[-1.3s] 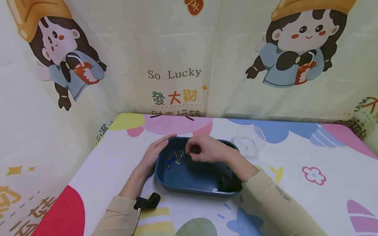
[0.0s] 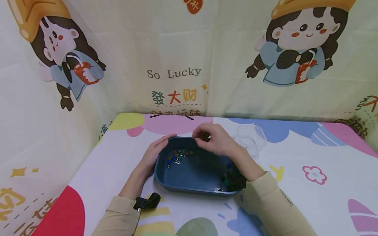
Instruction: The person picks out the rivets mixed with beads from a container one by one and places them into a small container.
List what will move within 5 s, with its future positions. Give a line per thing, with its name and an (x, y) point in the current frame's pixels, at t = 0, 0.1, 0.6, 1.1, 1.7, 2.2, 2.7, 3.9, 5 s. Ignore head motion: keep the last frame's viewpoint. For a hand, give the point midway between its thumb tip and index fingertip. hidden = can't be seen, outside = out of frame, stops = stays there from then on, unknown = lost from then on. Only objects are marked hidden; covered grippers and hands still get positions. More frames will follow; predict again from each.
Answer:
small metal rivet: (194, 139) (196, 136) (205, 129) (213, 125) (222, 123) (228, 122) (235, 122) (245, 126) hidden
right hand: (195, 140) (196, 137) (205, 130) (214, 126) (223, 123) (229, 122) (236, 122) (247, 127) (245, 122)

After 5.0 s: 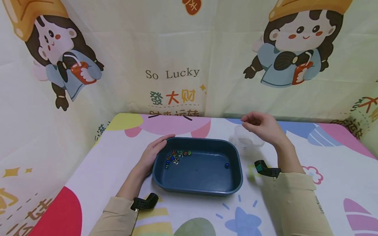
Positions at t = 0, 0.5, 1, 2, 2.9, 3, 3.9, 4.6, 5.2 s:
right hand: (243, 122) (237, 121) (230, 122) (212, 128) (192, 140) (190, 141) (183, 150) (177, 160) (176, 165)

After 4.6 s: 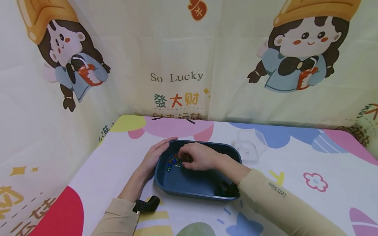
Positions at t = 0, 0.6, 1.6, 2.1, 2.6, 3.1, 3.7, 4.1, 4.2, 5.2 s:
small metal rivet: hidden hidden hidden hidden hidden (183, 164) (188, 158) (190, 153) (190, 153) (195, 142)
right hand: (180, 163) (179, 167) (181, 170) (182, 172) (182, 171) (183, 166) (189, 158) (190, 154) (190, 153) (195, 143)

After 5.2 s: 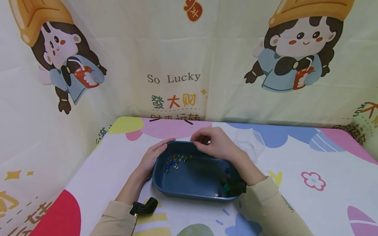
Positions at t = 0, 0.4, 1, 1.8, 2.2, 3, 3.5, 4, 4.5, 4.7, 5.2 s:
small metal rivet: (193, 143) (199, 138) (213, 130) (223, 129) (228, 130) (237, 131) (243, 133) hidden hidden hidden hidden
right hand: (192, 144) (199, 140) (214, 132) (225, 130) (229, 130) (239, 132) (244, 134) (246, 133) (241, 129) (238, 129) (230, 128)

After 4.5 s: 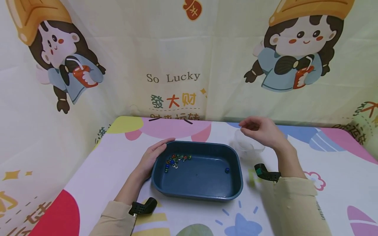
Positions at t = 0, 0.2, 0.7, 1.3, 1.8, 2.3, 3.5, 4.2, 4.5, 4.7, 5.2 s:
right hand: (241, 129) (238, 129) (230, 127) (214, 133) (205, 137) (193, 144) (182, 156) (181, 163) (182, 165) stops

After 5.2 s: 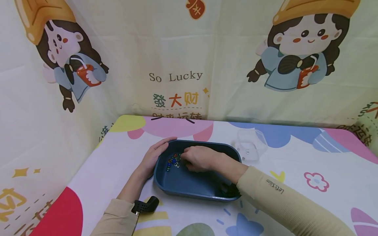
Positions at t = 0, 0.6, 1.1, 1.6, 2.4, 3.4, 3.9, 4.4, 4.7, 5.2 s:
small metal rivet: hidden hidden (186, 154) (190, 147) (205, 134) (232, 127) (240, 128) (246, 133) hidden hidden
right hand: (184, 167) (184, 164) (187, 156) (190, 149) (205, 136) (234, 128) (242, 130) (248, 134) (249, 134) (241, 130)

